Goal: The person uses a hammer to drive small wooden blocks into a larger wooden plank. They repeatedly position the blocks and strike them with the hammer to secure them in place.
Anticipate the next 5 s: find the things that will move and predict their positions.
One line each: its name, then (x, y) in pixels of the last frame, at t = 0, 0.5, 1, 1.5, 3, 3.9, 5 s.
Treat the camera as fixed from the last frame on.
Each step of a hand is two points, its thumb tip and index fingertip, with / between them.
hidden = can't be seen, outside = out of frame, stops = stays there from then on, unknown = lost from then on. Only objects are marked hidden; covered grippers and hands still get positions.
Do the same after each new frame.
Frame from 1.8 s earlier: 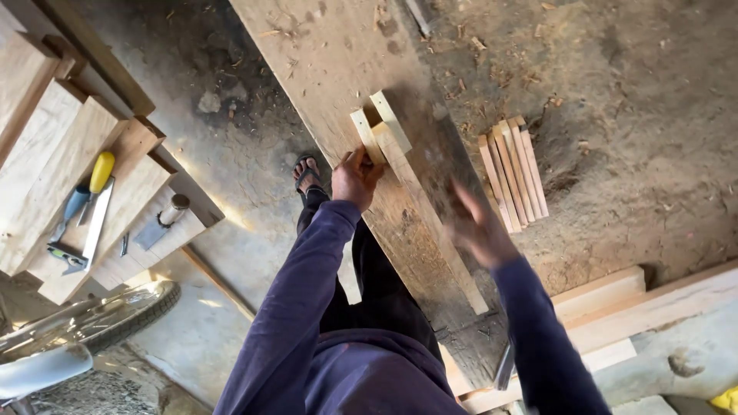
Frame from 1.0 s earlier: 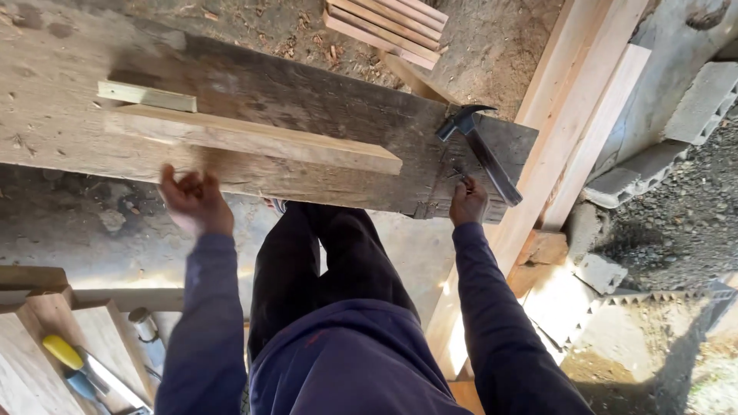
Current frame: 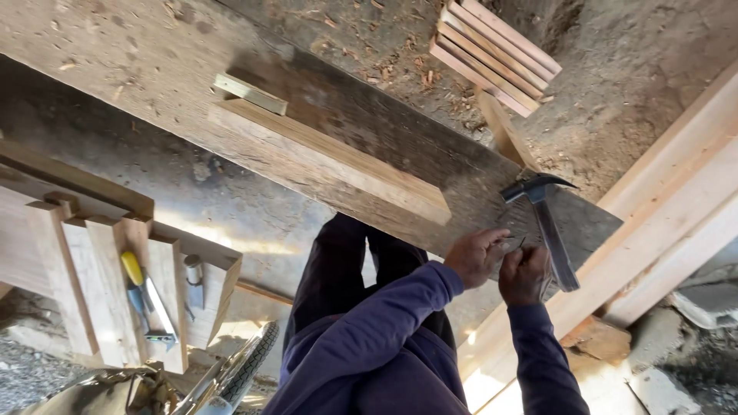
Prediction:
claw hammer with dark handle: (545, 219) (511, 211) (512, 208) (419, 305) (232, 187) (291, 224) (279, 180)
small steel nail: (521, 242) (315, 222) hidden hidden hidden hidden hidden
left hand: (505, 249)/(505, 234) (364, 227)/(367, 220) (216, 142)/(215, 140) (214, 133)/(211, 127) (219, 143)/(208, 128) (214, 145)/(189, 117) (220, 147)/(205, 134)
right hand: (518, 250)/(525, 253) (495, 230)/(518, 226) (499, 229)/(522, 228) (367, 365)/(364, 348) (205, 215)/(230, 202) (293, 249)/(303, 260) (260, 219)/(278, 216)

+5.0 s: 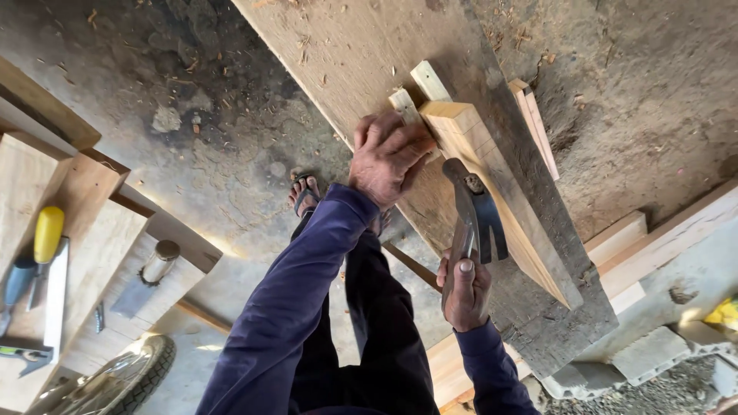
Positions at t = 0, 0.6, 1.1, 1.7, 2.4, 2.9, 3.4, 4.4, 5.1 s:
claw hammer with dark handle: (470, 219) (488, 225) (484, 207) (535, 237) (506, 214) (510, 209) (474, 174) (465, 159) (462, 161)
left hand: (424, 155)/(434, 137) (426, 152)/(432, 139) (452, 178)/(413, 92) (450, 156)/(399, 80) (445, 152)/(398, 76) (447, 150)/(396, 78) (445, 148)/(395, 74) (445, 147)/(396, 70) (446, 153)/(396, 68)
right hand: (469, 265)/(444, 256) (474, 279)/(460, 250) (480, 264)/(457, 255) (491, 280)/(476, 264) (483, 266)/(473, 256) (481, 247)/(463, 242) (464, 228)/(454, 236) (460, 206)/(445, 222) (462, 205)/(446, 222)

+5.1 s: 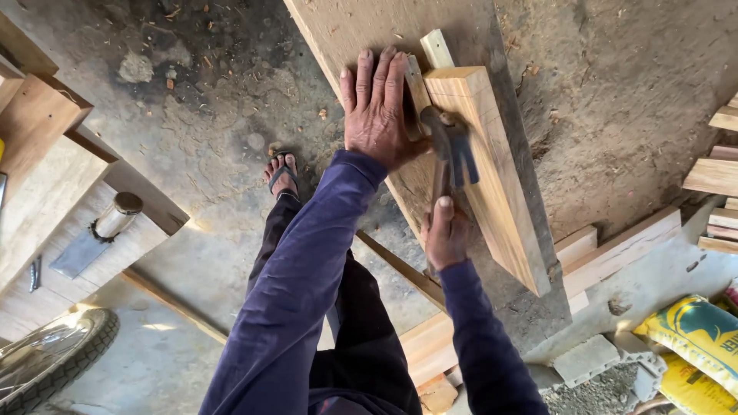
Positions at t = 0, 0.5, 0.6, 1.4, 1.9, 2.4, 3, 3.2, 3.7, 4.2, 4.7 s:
claw hammer with dark handle: (446, 159) (471, 182) (526, 236) (428, 221) (454, 247) stops
long pale wooden plank: (489, 178) (489, 178) (489, 178) (489, 178) (489, 178) (489, 178) (488, 221) (482, 219) (465, 217) stops
left hand: (435, 148)/(396, 56) (418, 142)/(399, 57) (413, 148)/(398, 64) (402, 143)/(410, 52) (486, 102)/(520, 74) (481, 142)/(471, 142) (519, 139)/(473, 133) (523, 153)/(483, 143) (527, 150)/(474, 139) (547, 147)/(507, 129) (613, 318)/(617, 303)
right hand: (446, 201)/(428, 218) (460, 226)/(443, 227) (492, 258)/(460, 234) (444, 244)/(468, 234) (517, 305)/(526, 308) (515, 307)/(517, 308) (546, 290)/(564, 278) (541, 285)/(560, 274) (521, 299)/(535, 290) (500, 292)/(497, 297) (587, 306)/(588, 304)

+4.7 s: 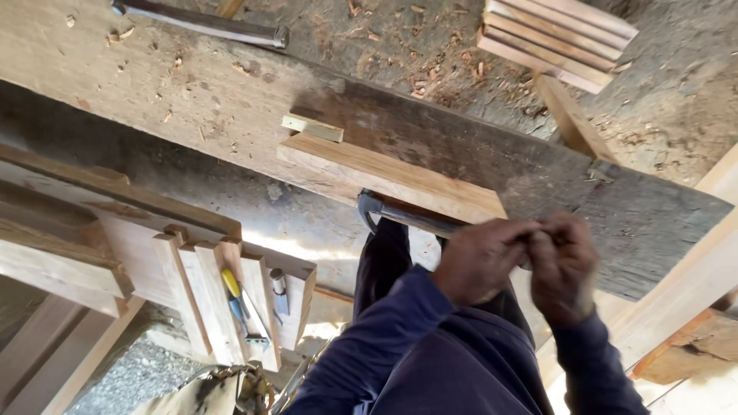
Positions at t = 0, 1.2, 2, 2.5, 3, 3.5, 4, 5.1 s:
claw hammer with dark handle: (401, 213) hidden (353, 144) (354, 166) (353, 167) (420, 140) (437, 150) (302, 156)
long pale wooden plank: (392, 180) (392, 180) (392, 180) (392, 180) (392, 180) (334, 189) (383, 213) (298, 238)
small steel nail: hidden (303, 124) (321, 154) (324, 154) (315, 151) (307, 148) stops
left hand: (528, 248)/(536, 223) (292, 132)/(297, 125) (296, 145)/(300, 139) (298, 154)/(301, 151) (296, 153)/(300, 149) (226, 156)/(254, 159) (304, 184)/(316, 199) (284, 159)/(283, 157)

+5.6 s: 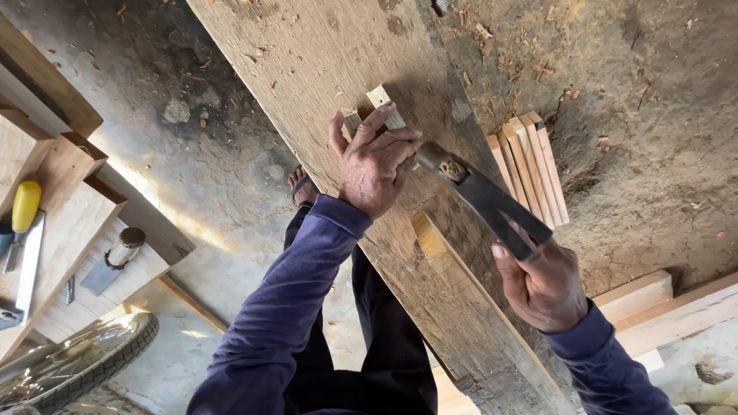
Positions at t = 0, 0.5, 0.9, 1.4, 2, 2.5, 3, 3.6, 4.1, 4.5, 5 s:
claw hammer with dark handle: (487, 203) (465, 184) (480, 202) (467, 192) (516, 240) (464, 197) (478, 175) (453, 177) (495, 205) (532, 249) (454, 175)
left hand: (410, 155)/(412, 155) (408, 158)/(413, 156) (391, 112)/(391, 87) (404, 122)/(394, 100) (404, 124)/(393, 102) (400, 123)/(391, 101) (401, 119)/(390, 94) (395, 118)/(385, 94) (396, 115)/(386, 92) (391, 107)/(386, 94) (389, 100)/(389, 93)
right hand: (501, 246)/(494, 222) (486, 240)/(491, 204) (488, 257)/(491, 251) (495, 243)/(485, 232) (506, 268)/(491, 244) (480, 232)/(469, 234) (501, 228)/(488, 237) (502, 231)/(484, 222) (492, 229)/(493, 243) (523, 253)/(487, 226) (480, 211)/(481, 222)

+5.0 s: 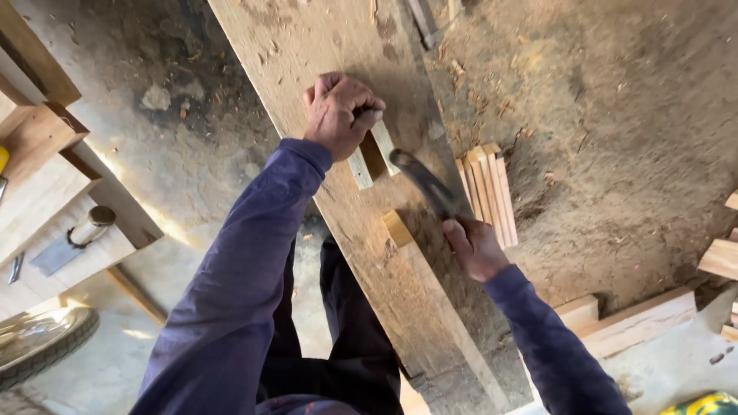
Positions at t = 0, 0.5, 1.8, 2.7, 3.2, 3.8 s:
claw hammer with dark handle: (429, 189) (462, 185) (514, 347) (445, 346) (442, 335) (454, 324)
long pale wooden plank: (443, 307) (443, 307) (456, 276) (470, 263) (465, 261) (480, 259)
left hand: (378, 115)/(378, 109) (377, 103)/(378, 94) (437, 243)/(446, 240) (458, 269)/(468, 267) (455, 264)/(461, 264) (469, 276)/(475, 274)
right hand: (451, 223)/(451, 234) (479, 235)/(481, 254) (491, 351)/(469, 349) (427, 350)/(426, 353) (421, 338)/(421, 343) (430, 331)/(431, 334)

